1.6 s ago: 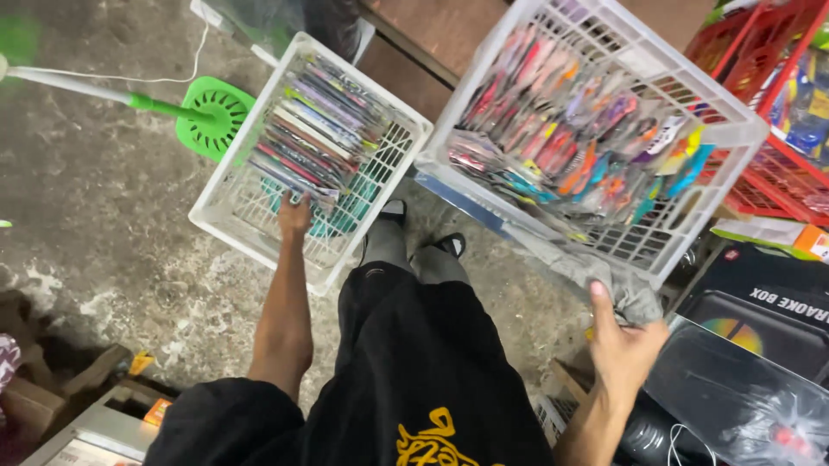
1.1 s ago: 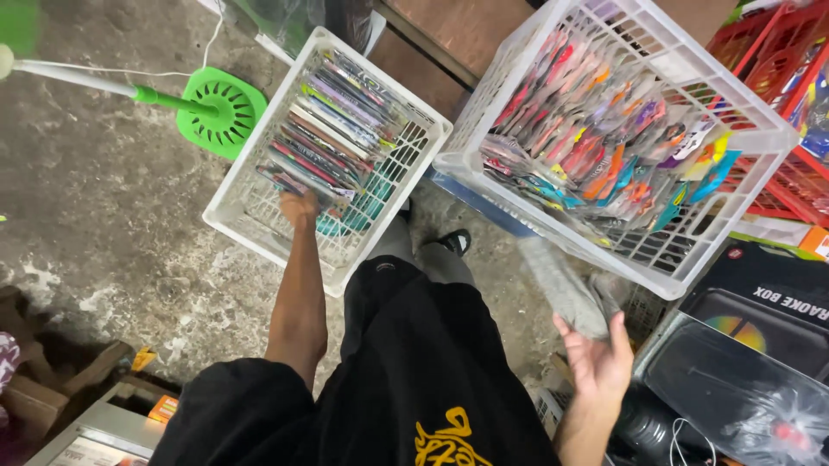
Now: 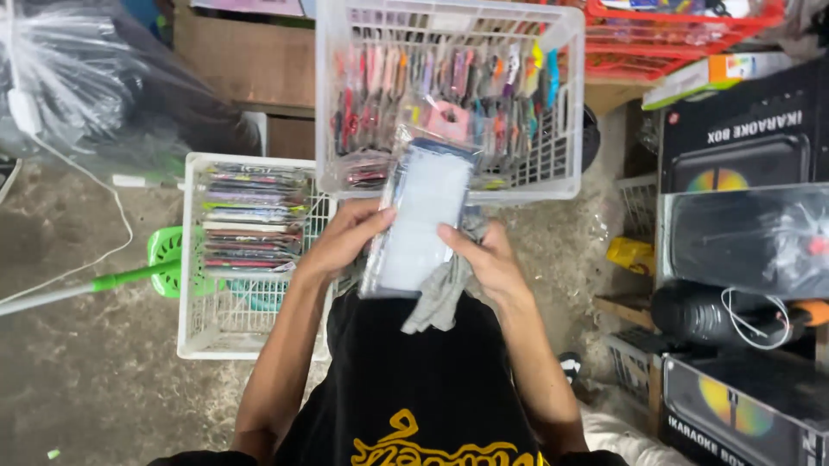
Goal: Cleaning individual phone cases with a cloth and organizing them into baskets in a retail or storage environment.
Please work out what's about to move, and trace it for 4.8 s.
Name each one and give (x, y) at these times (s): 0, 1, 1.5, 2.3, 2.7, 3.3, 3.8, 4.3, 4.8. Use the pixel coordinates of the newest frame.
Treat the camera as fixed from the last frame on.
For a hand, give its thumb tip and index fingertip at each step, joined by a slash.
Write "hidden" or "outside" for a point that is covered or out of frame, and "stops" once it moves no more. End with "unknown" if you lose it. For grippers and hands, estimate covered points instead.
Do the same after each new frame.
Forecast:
gray cleaning cloth: (444, 287) (506, 229) (493, 227) (479, 230) (482, 211) (485, 193) (486, 198) (477, 186) (480, 158)
blue Reno 6Z phone case in plastic packet: (422, 207) (459, 140) (461, 131) (470, 121) (475, 127) (482, 118) (482, 114) (477, 130) (448, 268)
left hand: (393, 221)/(402, 228) (432, 130)/(483, 119) (436, 122)/(494, 113) (387, 117)/(498, 107) (407, 132)/(491, 130) (433, 152)/(464, 127) (422, 135)/(468, 107) (404, 144)/(473, 73) (417, 185)/(457, 148)
right hand: (441, 235)/(436, 223) (480, 237)/(490, 203) (463, 241)/(474, 208) (440, 267)/(442, 240) (439, 247)/(443, 215) (443, 230)/(441, 197) (436, 236)/(435, 208) (427, 232)/(426, 205) (440, 218)/(430, 186)

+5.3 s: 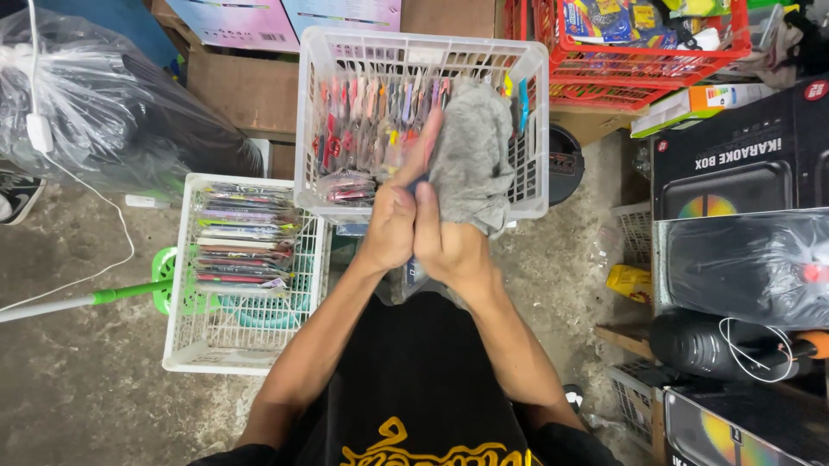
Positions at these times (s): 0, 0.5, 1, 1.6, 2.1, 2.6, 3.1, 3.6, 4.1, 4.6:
gray cleaning cloth: (471, 158) (481, 149) (462, 208) (477, 255) (435, 261) (440, 251) (485, 221) (458, 231) (442, 236) (447, 225)
blue Reno 6Z phone case in plastic packet: (414, 214) (417, 216) (408, 200) (411, 191) (420, 131) (381, 130) (401, 132) (408, 128) (414, 127) (434, 129)
left hand: (400, 191)/(432, 120) (404, 143)/(430, 137) (387, 112)/(429, 112) (361, 109)/(413, 109) (368, 133)/(409, 113) (306, 106)/(389, 67) (344, 106)/(430, 77) (356, 109)/(440, 85) (335, 105)/(448, 89) (395, 122)/(463, 107)
right hand: (424, 193)/(431, 146) (454, 198)/(452, 169) (450, 260)/(451, 223) (445, 268)/(448, 232) (455, 220)/(449, 206) (457, 246)/(452, 226) (453, 234)/(457, 202) (417, 254)/(425, 229) (402, 271)/(406, 240) (403, 269)/(407, 232)

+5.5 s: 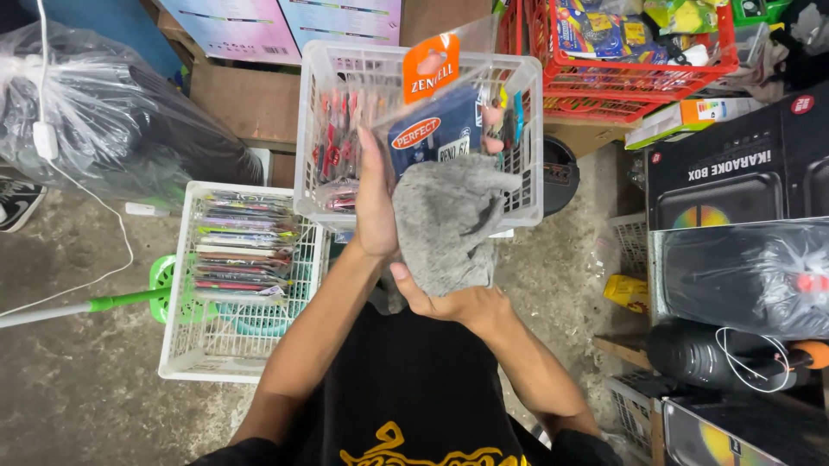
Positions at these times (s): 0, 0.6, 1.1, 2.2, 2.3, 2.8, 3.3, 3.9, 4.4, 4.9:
gray cleaning cloth: (448, 223) (455, 216) (446, 200) (439, 158) (434, 164) (437, 189) (429, 250) (524, 232) (561, 207) (549, 226)
blue Reno 6Z phone case in plastic packet: (438, 140) (452, 140) (444, 126) (402, 212) (397, 213) (390, 192) (370, 167) (436, 162) (487, 162) (461, 192)
left hand: (353, 126)/(466, 108) (379, 126)/(460, 78) (381, 148)/(450, 92) (350, 91)/(427, 84) (345, 88)/(417, 76) (341, 86)/(398, 79) (316, 72)/(369, 54) (357, 103)/(395, 91) (465, 160)/(461, 136) (470, 191)/(479, 181)
right hand: (398, 267)/(405, 228) (407, 265)/(414, 225) (405, 252)/(406, 225) (398, 194)/(422, 198) (402, 215)/(434, 243) (411, 246)/(406, 216) (408, 305)/(404, 262) (486, 207)/(471, 180) (551, 181)/(537, 183) (540, 210)/(531, 216)

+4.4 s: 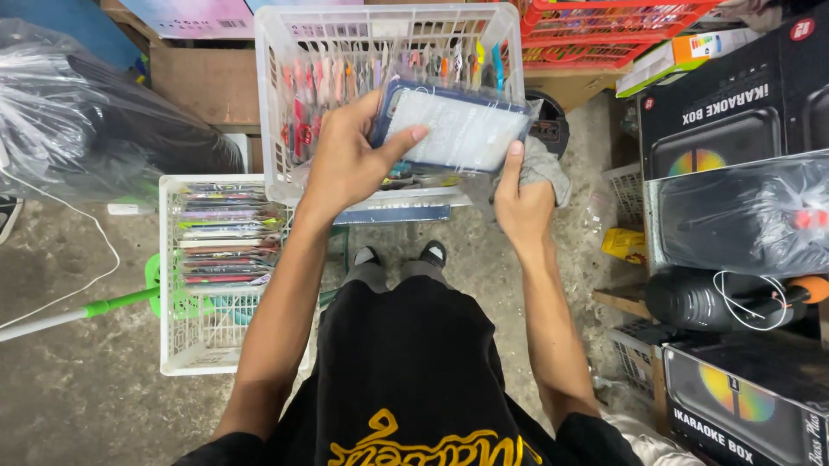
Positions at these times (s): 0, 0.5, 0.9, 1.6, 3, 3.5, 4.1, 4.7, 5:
gray cleaning cloth: (534, 172) (528, 192) (524, 197) (510, 197) (507, 210) stops
blue Reno 6Z phone case in plastic packet: (449, 131) (435, 164) (425, 186) hidden hidden hidden hidden hidden hidden
white Nike phone case in packet with yellow tag: hidden hidden hidden hidden (232, 284) (241, 290) (239, 289) (234, 289) (226, 305)
left hand: (422, 131)/(415, 104) (444, 162)/(453, 151) (447, 180)/(444, 176) (221, 230)/(227, 227) (233, 279)/(211, 285) (231, 281)/(219, 286) (222, 288)/(222, 287) (235, 284)/(209, 291) (228, 304)/(211, 310)
right hand: (520, 145)/(508, 148) (517, 176)/(510, 183) (510, 185)/(503, 187) (506, 179)/(499, 178) (523, 201)/(529, 191) stops

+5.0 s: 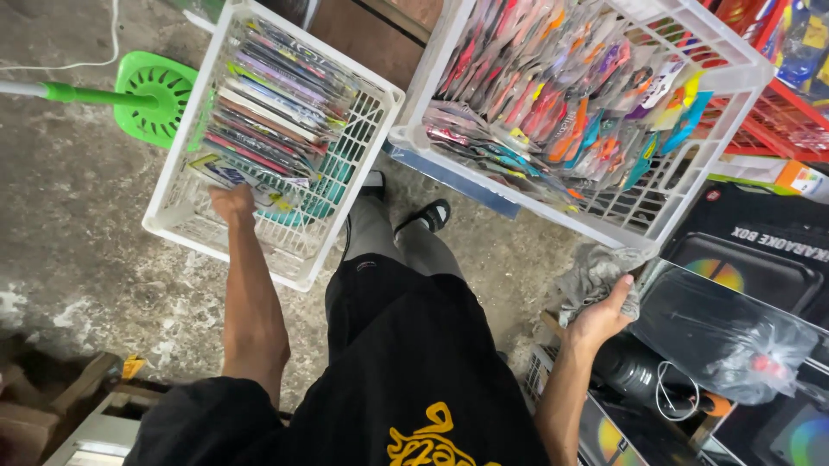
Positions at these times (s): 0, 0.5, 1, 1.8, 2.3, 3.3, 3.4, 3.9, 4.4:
gray cleaning cloth: (597, 278) (551, 249) (561, 285) (604, 290) (576, 280) (586, 270) (598, 269) (608, 280) (666, 281)
white Nike phone case in packet with yellow tag: (240, 183) (294, 121) (585, 177) (601, 167) (626, 183) (633, 187) (628, 187) (684, 225) (642, 220)
left hand: (244, 183)/(221, 179) (271, 150)/(303, 136) (579, 196)/(597, 149) (597, 193)/(619, 161) (619, 195)/(646, 175) (571, 190)/(614, 215) (562, 199)/(602, 216) (642, 207)/(688, 184) (617, 226)/(633, 194)
right hand: (629, 279)/(633, 266) (583, 233)/(577, 223) (567, 253)/(568, 233) (599, 300)/(610, 267) (536, 283)/(566, 254) (527, 285)/(562, 240) (536, 286)/(575, 235) (548, 301)/(585, 243) (598, 290)/(631, 250)

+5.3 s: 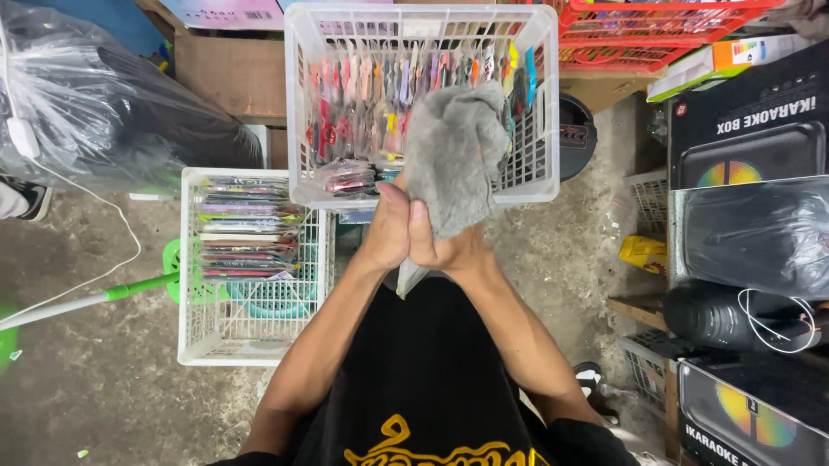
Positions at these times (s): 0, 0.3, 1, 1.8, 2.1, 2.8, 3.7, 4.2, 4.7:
gray cleaning cloth: (455, 155) (458, 152) (478, 152) (464, 234) (468, 232) (439, 253) (480, 215) (451, 232) (451, 227)
white Nike phone case in packet with yellow tag: (413, 269) (404, 267) (420, 213) (385, 170) (404, 166) (423, 141) (424, 141) (418, 123) (445, 129)
left hand: (389, 187)/(434, 156) (413, 196)/(433, 134) (395, 158)/(412, 100) (330, 97)/(375, 73) (366, 108)/(411, 101) (428, 160)/(453, 109) (405, 130)/(460, 107) (387, 120)/(445, 89) (377, 133)/(450, 110)
right hand: (409, 210)/(401, 166) (419, 193)/(420, 142) (450, 182)/(450, 144) (449, 263)/(442, 237) (441, 244)/(442, 209) (437, 233)/(430, 222) (450, 227)/(458, 185) (417, 255)/(418, 229) (416, 251)/(418, 222)

